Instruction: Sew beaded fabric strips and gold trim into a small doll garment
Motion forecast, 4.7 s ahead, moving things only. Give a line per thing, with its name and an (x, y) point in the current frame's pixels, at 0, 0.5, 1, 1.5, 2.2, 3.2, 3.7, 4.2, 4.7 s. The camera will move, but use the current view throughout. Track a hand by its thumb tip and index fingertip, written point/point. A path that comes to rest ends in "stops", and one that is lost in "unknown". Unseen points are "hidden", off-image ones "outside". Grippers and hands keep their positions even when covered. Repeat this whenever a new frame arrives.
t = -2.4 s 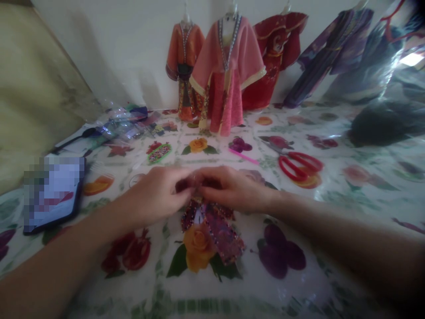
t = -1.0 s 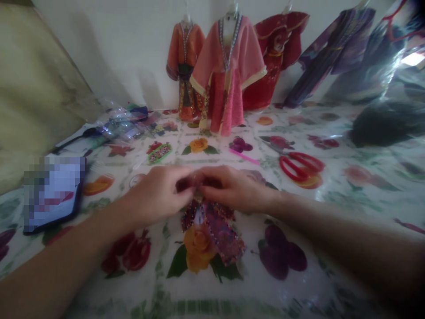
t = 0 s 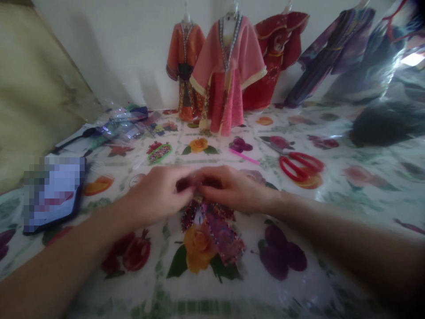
left hand: (193, 188)/(194, 190) (193, 187)/(193, 191) (193, 187)/(191, 190) (193, 187)/(191, 190) (193, 187)/(194, 189) (190, 189)/(190, 192) (187, 187)/(189, 191) (189, 185)/(191, 187) (184, 183)/(187, 186)

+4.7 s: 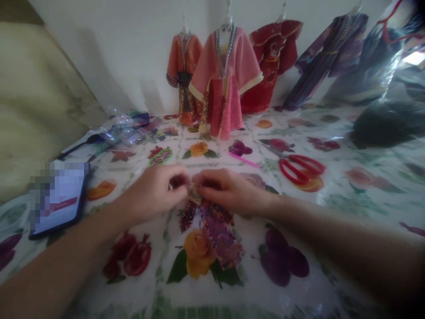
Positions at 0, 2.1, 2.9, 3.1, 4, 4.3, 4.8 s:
purple beaded doll garment with gold trim: (211, 225) hidden hidden (221, 225) (210, 215) stops
left hand: (184, 187)/(187, 191) outside outside (398, 69)/(366, 82) (203, 181)/(206, 178) (198, 185)/(200, 184) (196, 185)/(197, 187)

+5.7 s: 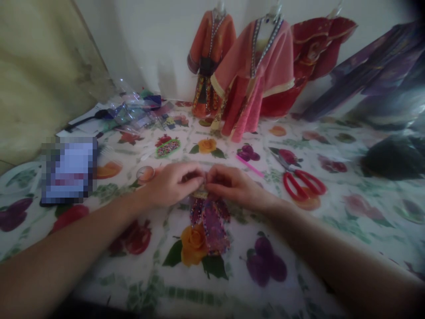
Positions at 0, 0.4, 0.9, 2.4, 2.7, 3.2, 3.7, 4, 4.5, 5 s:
right hand: (205, 188)/(210, 189) (205, 187)/(210, 189) (209, 188)/(207, 183) (209, 189)/(200, 187) (211, 173)/(205, 185) (214, 172)/(206, 188) (216, 184)/(204, 186) (215, 189)/(203, 186) (212, 189)/(206, 187) (207, 190)/(208, 191)

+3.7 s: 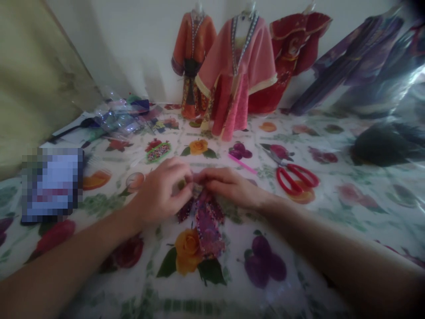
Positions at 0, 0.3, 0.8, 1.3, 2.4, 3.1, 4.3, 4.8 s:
left hand: (188, 185)/(190, 185) (188, 185)/(192, 183) (189, 187)/(193, 185) (190, 189)/(195, 187) (194, 192)/(197, 192) (189, 188)/(192, 189) stops
right hand: (208, 186)/(195, 188) (207, 191)/(194, 189) (203, 191)/(197, 190) (198, 192)/(199, 193) (203, 194)/(196, 192) stops

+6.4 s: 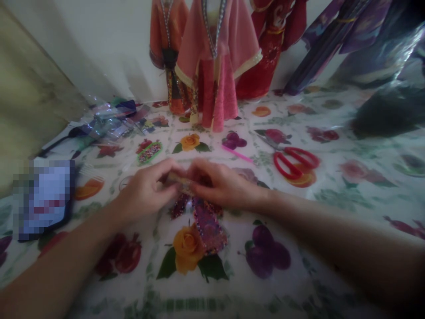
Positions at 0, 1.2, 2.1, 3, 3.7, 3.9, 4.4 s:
purple beaded doll garment with gold trim: (203, 215) (204, 218) (205, 219) (206, 220) (210, 224) (209, 223) (211, 226)
left hand: (179, 185)/(186, 177) (182, 183)/(183, 186) (183, 186)/(184, 189) (184, 188)/(185, 191) (186, 190)/(187, 194) (184, 186)/(185, 190) (187, 193)/(188, 196)
right hand: (193, 187)/(194, 184) (194, 190)/(192, 183) (196, 191)/(191, 183) (197, 190)/(190, 188) (196, 195)/(193, 193) stops

